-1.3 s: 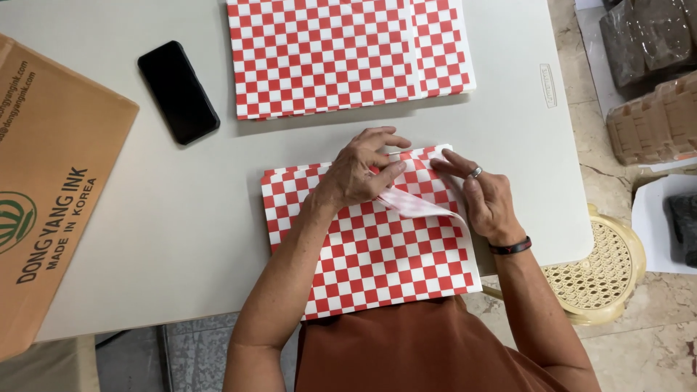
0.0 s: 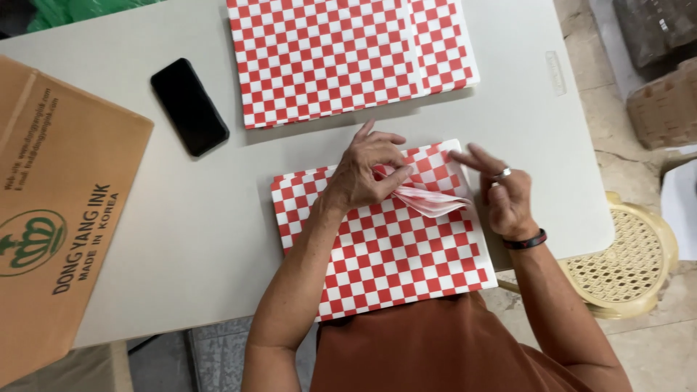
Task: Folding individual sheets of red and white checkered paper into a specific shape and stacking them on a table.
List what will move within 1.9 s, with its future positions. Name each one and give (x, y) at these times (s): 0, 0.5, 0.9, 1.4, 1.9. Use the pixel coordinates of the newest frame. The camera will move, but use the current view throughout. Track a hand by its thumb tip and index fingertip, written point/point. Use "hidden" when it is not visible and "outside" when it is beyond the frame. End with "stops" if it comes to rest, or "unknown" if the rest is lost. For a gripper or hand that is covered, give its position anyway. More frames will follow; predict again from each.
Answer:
left hand: (410, 171)/(403, 174) (412, 165)/(398, 181) (408, 163)/(408, 145) (414, 171)/(398, 181) (412, 171)/(410, 162)
right hand: (497, 188)/(470, 146) (478, 173)/(454, 139) (505, 173)/(477, 138) (477, 173)/(451, 142) (443, 167)/(443, 167)

